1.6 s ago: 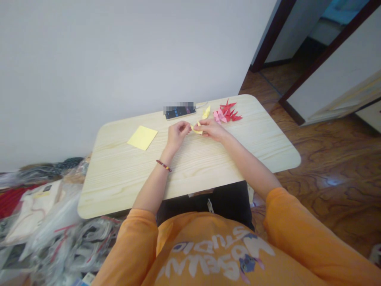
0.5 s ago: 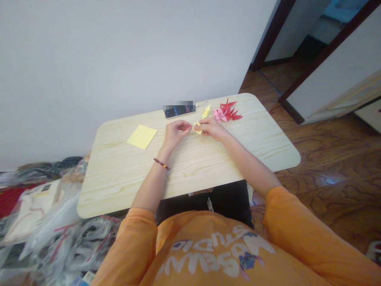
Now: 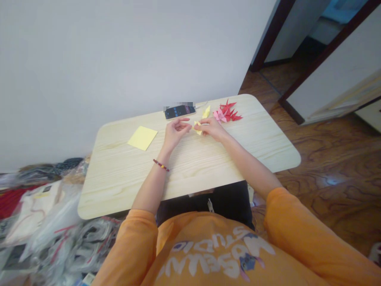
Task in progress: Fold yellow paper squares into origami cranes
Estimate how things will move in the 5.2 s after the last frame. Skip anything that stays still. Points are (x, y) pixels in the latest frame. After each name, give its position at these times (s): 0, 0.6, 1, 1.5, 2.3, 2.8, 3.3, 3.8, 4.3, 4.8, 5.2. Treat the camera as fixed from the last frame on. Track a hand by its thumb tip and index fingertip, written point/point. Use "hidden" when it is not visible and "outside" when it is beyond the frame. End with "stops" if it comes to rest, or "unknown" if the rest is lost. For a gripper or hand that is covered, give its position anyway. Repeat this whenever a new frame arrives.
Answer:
yellow origami crane: (197, 129) (197, 129) (197, 126) (196, 129) (192, 124) (191, 127) (191, 132) (190, 134) stops
left hand: (192, 126)/(190, 121) (187, 125)/(188, 120) (191, 123)/(189, 121) (194, 127)/(190, 123) (187, 128)/(183, 117) (187, 126)/(189, 116) (194, 133)/(193, 131) (193, 133)/(191, 132) (191, 135)/(191, 134) (190, 139)/(190, 137) (193, 133)/(189, 134)
right hand: (192, 128)/(195, 128) (191, 130)/(195, 129) (195, 123)/(195, 122) (194, 126)/(195, 111) (196, 127)/(193, 128) (195, 127)/(194, 127) (196, 127)/(195, 127) (194, 129)/(192, 129) (194, 131)/(191, 133) (193, 133)/(192, 135) (195, 131)/(195, 132)

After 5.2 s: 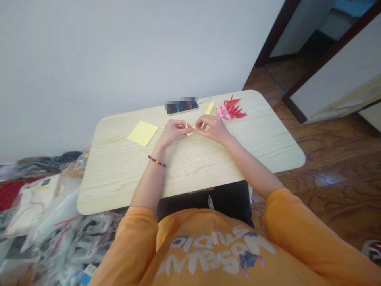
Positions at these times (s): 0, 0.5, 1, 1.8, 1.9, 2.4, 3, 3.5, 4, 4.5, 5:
yellow origami crane: (190, 131) (190, 129) (191, 128) (192, 126) (192, 126) (192, 125) (189, 124) stops
left hand: (195, 130)/(191, 131) (195, 126)/(193, 126) (197, 123)/(193, 125) (195, 122)/(193, 122) (195, 121)/(193, 122) (194, 120)/(193, 122) (194, 120)/(182, 120) (193, 118)/(183, 116) (192, 117)/(183, 118) (190, 115)/(180, 119) (190, 117)/(177, 120)
right hand: (197, 128)/(197, 129) (197, 126)/(197, 127) (194, 124)/(198, 123) (196, 121)/(199, 122) (196, 121)/(199, 122) (195, 120)/(200, 121) (195, 119)/(199, 121) (194, 122)/(197, 123) (190, 128)/(193, 128) (190, 125)/(192, 125) (194, 120)/(195, 125)

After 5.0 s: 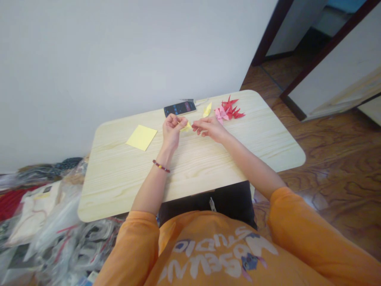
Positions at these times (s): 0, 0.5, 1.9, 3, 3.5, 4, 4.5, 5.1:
yellow origami crane: (187, 127) (194, 123) (194, 122) (212, 121) stops
yellow paper square: (141, 137) (141, 137) (141, 137) (141, 137) (141, 137) (147, 131) (147, 125) (176, 131)
left hand: (188, 119)/(176, 123) (188, 118)/(183, 110) (184, 123)/(182, 120) (188, 125)/(186, 120) (166, 128)/(165, 122) (156, 136)/(151, 132) (138, 122)/(132, 119) (175, 128)/(173, 125)
right hand: (192, 123)/(193, 127) (195, 119)/(198, 122) (198, 124)/(201, 123) (211, 118)/(209, 115) (180, 130)/(177, 131) (164, 135)/(160, 130) (160, 129)/(160, 120) (186, 127)/(181, 119)

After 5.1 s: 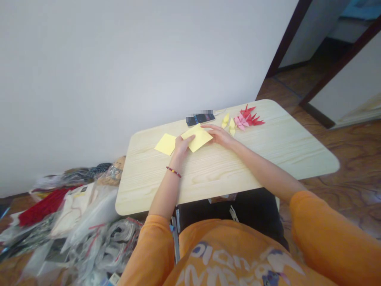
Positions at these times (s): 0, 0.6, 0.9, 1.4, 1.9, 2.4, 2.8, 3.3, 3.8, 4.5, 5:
yellow paper square: (198, 137) (204, 139) (205, 137) (203, 135) (205, 136) (205, 136) (205, 137) (206, 136) (206, 136) (206, 137) (206, 146)
left hand: (197, 135)/(194, 133) (200, 132)/(202, 136) (206, 139)/(202, 139) (201, 136)/(198, 135) (203, 137)/(199, 137) stops
right hand: (208, 134)/(202, 127) (206, 136)/(210, 134) (207, 132)/(208, 123) (206, 134)/(208, 132) (206, 135)/(209, 134) (207, 135)/(209, 135) (207, 135)/(208, 136) (207, 135)/(211, 137) (207, 134)/(210, 137) (206, 135)/(210, 137) (205, 136)/(207, 138)

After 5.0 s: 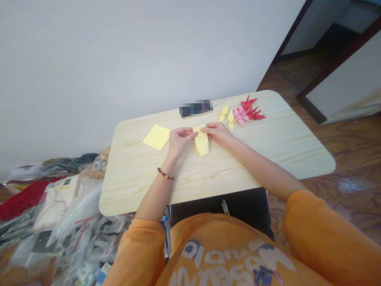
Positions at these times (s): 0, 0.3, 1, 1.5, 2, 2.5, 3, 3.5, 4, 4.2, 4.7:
yellow paper square: (201, 141) (202, 141) (202, 141) (202, 141) (200, 140) (197, 134) (192, 131) (199, 138) (187, 132) (186, 132) (195, 137)
left hand: (199, 133)/(195, 130) (199, 133)/(196, 126) (199, 132)/(196, 126) (198, 131)/(195, 128) (196, 130)/(191, 126) (190, 127)/(183, 125) (182, 126)/(176, 126) (195, 130)/(190, 124) (182, 125)/(174, 122) (181, 124)/(175, 122) (193, 133)/(192, 133)
right hand: (200, 130)/(202, 132) (200, 129)/(203, 132) (200, 129)/(204, 132) (200, 130)/(202, 133) (199, 127)/(203, 135) (196, 129)/(202, 138) (197, 129)/(205, 140) (200, 131)/(204, 136) (204, 132)/(204, 138) (201, 127)/(201, 132) (198, 133)/(198, 134)

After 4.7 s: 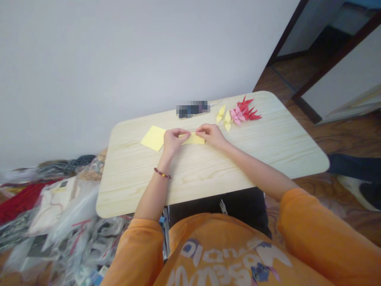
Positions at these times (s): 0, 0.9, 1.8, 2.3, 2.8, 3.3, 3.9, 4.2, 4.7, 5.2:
left hand: (191, 134)/(189, 134) (188, 131)/(183, 125) (195, 132)/(192, 130) (193, 130)/(191, 130) (194, 130)/(192, 131) (194, 130)/(192, 131) (195, 131)/(192, 133) (192, 130)/(189, 132) stops
right hand: (195, 134)/(196, 135) (198, 128)/(195, 127) (196, 134)/(202, 130) (196, 131)/(199, 130) (197, 131)/(200, 130) (197, 131)/(200, 130) (196, 132)/(200, 130) (198, 127)/(200, 129) (198, 125)/(205, 133) (197, 125)/(206, 138)

